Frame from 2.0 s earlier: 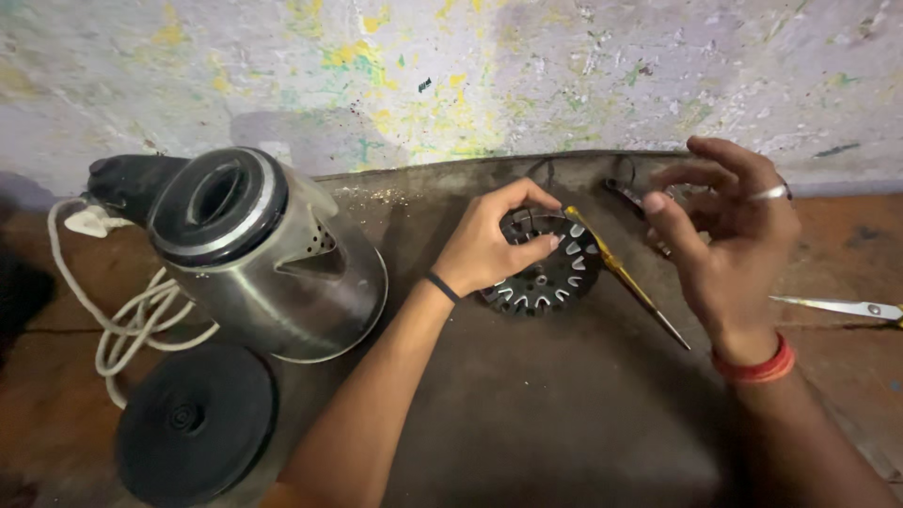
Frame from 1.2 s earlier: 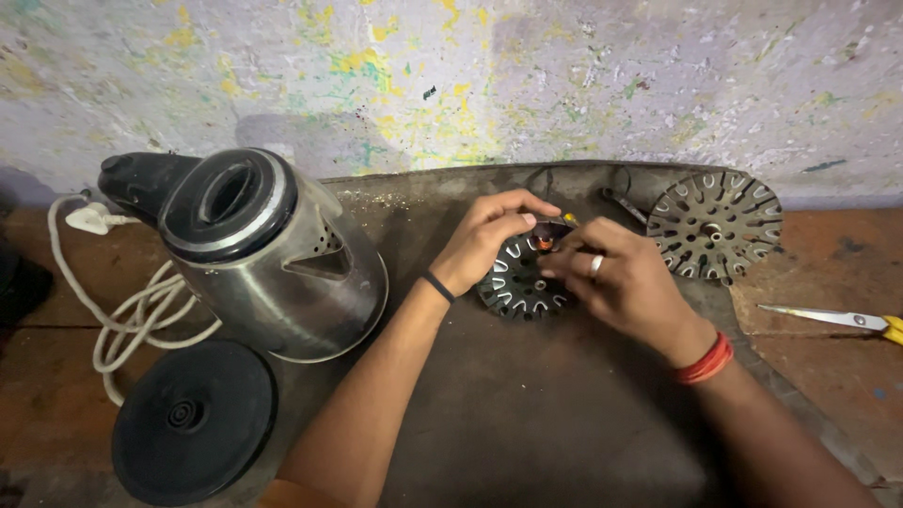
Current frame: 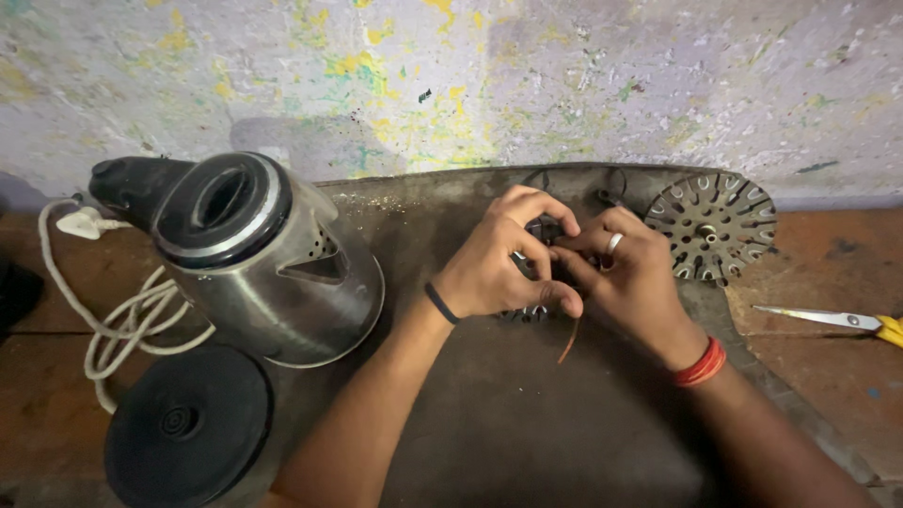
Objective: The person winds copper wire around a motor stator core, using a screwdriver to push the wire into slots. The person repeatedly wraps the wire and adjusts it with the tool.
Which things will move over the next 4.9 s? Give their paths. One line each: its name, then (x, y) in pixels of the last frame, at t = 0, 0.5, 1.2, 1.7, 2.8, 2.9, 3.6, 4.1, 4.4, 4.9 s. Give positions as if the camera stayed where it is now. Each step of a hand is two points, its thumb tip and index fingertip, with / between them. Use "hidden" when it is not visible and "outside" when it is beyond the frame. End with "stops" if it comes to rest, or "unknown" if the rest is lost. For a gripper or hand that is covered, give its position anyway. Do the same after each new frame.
thin copper wire: (571, 336) (572, 342) (551, 264) (516, 285) (545, 273) (545, 274) hidden hidden hidden hidden
left hand: (573, 314)/(540, 283) (580, 309)/(561, 286) (563, 222)/(555, 214) (533, 192)/(524, 196) (543, 241)/(556, 214) (546, 242)/(559, 215) (545, 244)/(551, 209) (533, 230)/(550, 211) (528, 223)/(543, 216) (547, 247)/(547, 222)
right hand: (564, 256)/(566, 244) (565, 257)/(565, 239) (565, 282)/(561, 264) (557, 254)/(562, 238) (568, 243)/(576, 239) (569, 243)/(576, 239) (559, 244)/(569, 216) (552, 257)/(550, 230) (581, 253)/(602, 203) (528, 313)/(524, 309)

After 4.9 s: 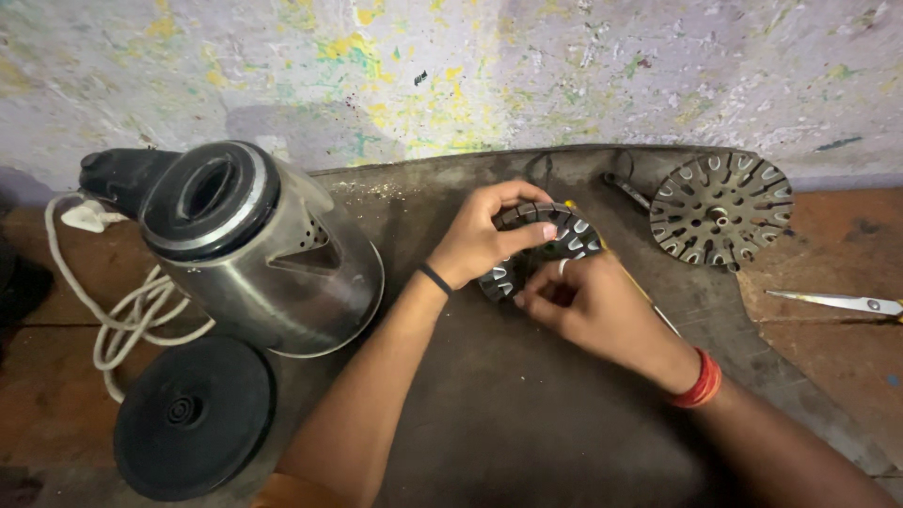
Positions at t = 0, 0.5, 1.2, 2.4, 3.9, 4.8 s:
black slotted stator core: (538, 251) (540, 253) (541, 256) (534, 258) (544, 278) (526, 259)
yellow-handled screwdriver: (631, 281) (631, 281) (631, 281) (631, 281) (765, 164) (681, 273)
thin copper wire: hidden (522, 265) (524, 267) (522, 283) (496, 273) (496, 273)
left hand: (550, 234)/(550, 208) (541, 231)/(553, 199) (546, 243)/(556, 201) (546, 231)/(551, 201) (531, 231)/(537, 233) (497, 207)/(507, 217)
right hand: (529, 302)/(526, 298) (528, 304)/(524, 301) (521, 328)/(503, 325) (521, 387)/(515, 389) (698, 162)/(696, 163) (600, 256)/(617, 241)

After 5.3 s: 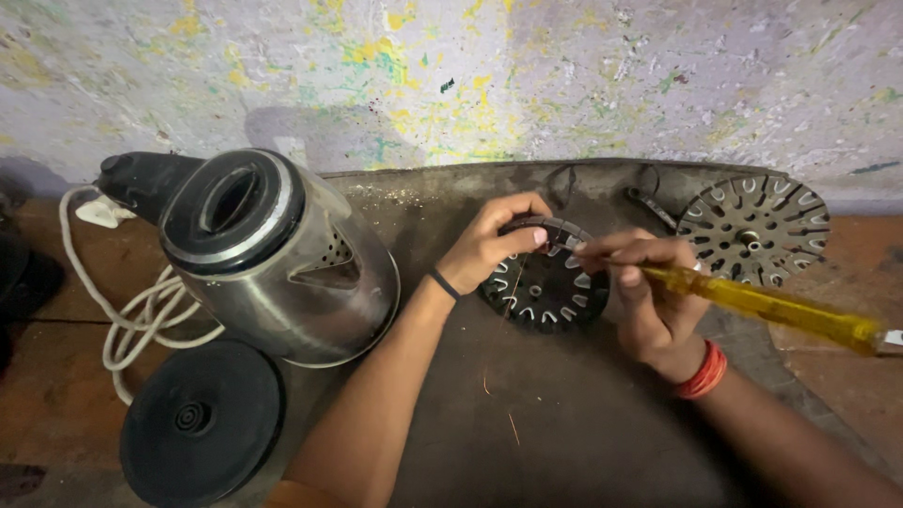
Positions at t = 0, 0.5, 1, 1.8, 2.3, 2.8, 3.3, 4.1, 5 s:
black slotted stator core: (545, 274) (549, 275) (549, 274) (548, 275) (550, 276) (548, 275) (546, 274) (547, 273) (564, 279)
yellow-handled screwdriver: (717, 289) (731, 254) (737, 253) (744, 243) (744, 247) (722, 299) (600, 362) (615, 351) (760, 302)
left hand: (543, 235)/(546, 233) (551, 253)/(556, 239) (551, 251)/(562, 236) (554, 253)/(556, 241) (550, 255)/(557, 241) (554, 249)/(558, 239) (556, 253)/(561, 240) (560, 251)/(559, 245) (557, 245)/(590, 232)
right hand: (630, 268)/(627, 260) (624, 247)/(632, 230) (638, 238)/(642, 241) (656, 240)/(643, 239) (650, 242)/(642, 246) (620, 260)/(621, 259) (553, 298)/(573, 288) (566, 287)/(579, 278) (676, 279)/(663, 268)

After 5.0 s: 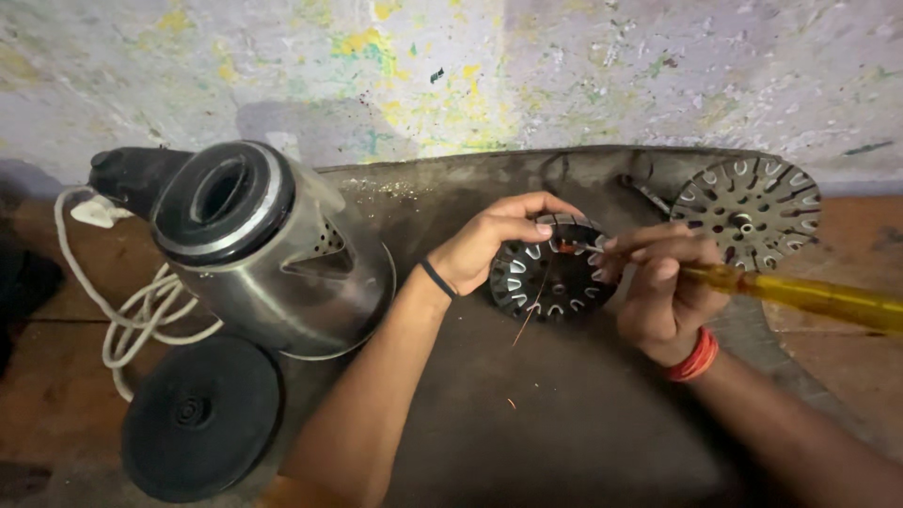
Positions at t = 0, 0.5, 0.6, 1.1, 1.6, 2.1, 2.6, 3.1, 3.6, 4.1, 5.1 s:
black slotted stator core: (555, 267) (554, 268) (553, 269) (560, 268) (564, 253) (508, 220) (521, 218) stops
yellow-handled screwdriver: (748, 284) (735, 283) (729, 296) (748, 268) (747, 230) (691, 240) (673, 248) (665, 224) (657, 219) (634, 230) (661, 195)
left hand: (546, 232)/(580, 218) (553, 233)/(578, 215) (554, 234)/(578, 214) (563, 232)/(568, 195) (553, 215)/(535, 182) (497, 182)/(491, 163) (487, 173)/(498, 167) (487, 175)/(501, 171) (484, 176)/(500, 174) (485, 175)/(497, 169) (486, 168)/(494, 164)
right hand: (664, 262)/(651, 253) (645, 260)/(635, 258) (639, 265)/(632, 263) (675, 216)/(665, 218) (642, 204)/(653, 199) (596, 210)/(603, 197) (578, 215)/(584, 200) (575, 203)/(579, 190) (567, 200)/(572, 191) (548, 198)/(552, 189) (574, 185)/(574, 176)

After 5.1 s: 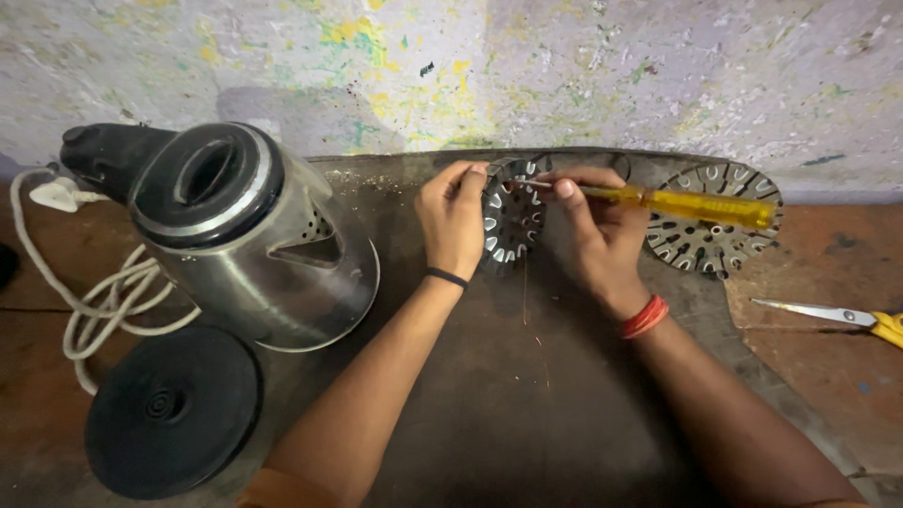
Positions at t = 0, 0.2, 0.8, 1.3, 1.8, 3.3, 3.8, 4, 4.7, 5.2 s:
black slotted stator core: (511, 213) (512, 215) (515, 217) (513, 220) (513, 222) (530, 229) (542, 235) stops
yellow-handled screwdriver: (645, 199) (640, 204) (667, 203) (666, 217) (677, 140) hidden hidden hidden (610, 234) (610, 234)
thin copper wire: (525, 299) (525, 299) (525, 299) (525, 299) (525, 299) (550, 271) (579, 203) (514, 306) (524, 283) (546, 234)
left hand: (477, 169)/(485, 165) (495, 171)/(495, 173) (505, 172)/(501, 176) (505, 176)/(508, 173) (496, 171)/(505, 176) (526, 189)/(537, 178) (571, 228)/(552, 194) (538, 180)/(541, 188) (545, 180)/(535, 188) (524, 185)/(531, 179)
right hand: (563, 187)/(563, 179) (558, 186)/(557, 184) (585, 180)/(583, 183) (577, 192)/(579, 199) (652, 179)/(651, 188) (554, 240)/(561, 244) (582, 209)/(577, 235) (569, 221)/(571, 229) (549, 239)/(557, 197) (547, 244)/(554, 189)

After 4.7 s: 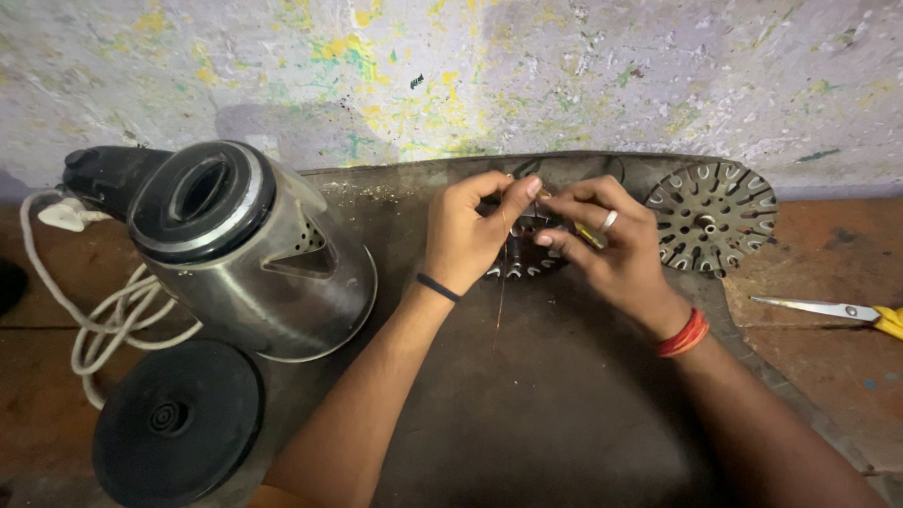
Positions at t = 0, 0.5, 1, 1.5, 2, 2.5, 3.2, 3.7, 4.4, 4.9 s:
thin copper wire: (502, 289) (522, 240) (523, 249) (507, 343) (514, 328) (513, 262) (508, 275) (509, 282) (502, 325) (497, 326)
left hand: (533, 184)/(525, 191) (512, 189)/(520, 183) (520, 203)/(534, 188) (535, 229)/(540, 195) (515, 202)/(529, 192) (524, 202)/(527, 200) (523, 206)/(528, 201) (525, 203)/(538, 184) stops
right hand: (541, 242)/(546, 200) (538, 247)/(544, 192) (539, 242)/(539, 202) (539, 245)/(541, 200) (512, 279)/(533, 273) (503, 309)/(527, 317) (494, 357)/(530, 355) (495, 372)/(521, 369) (496, 506)/(507, 486) (502, 271)/(521, 292)

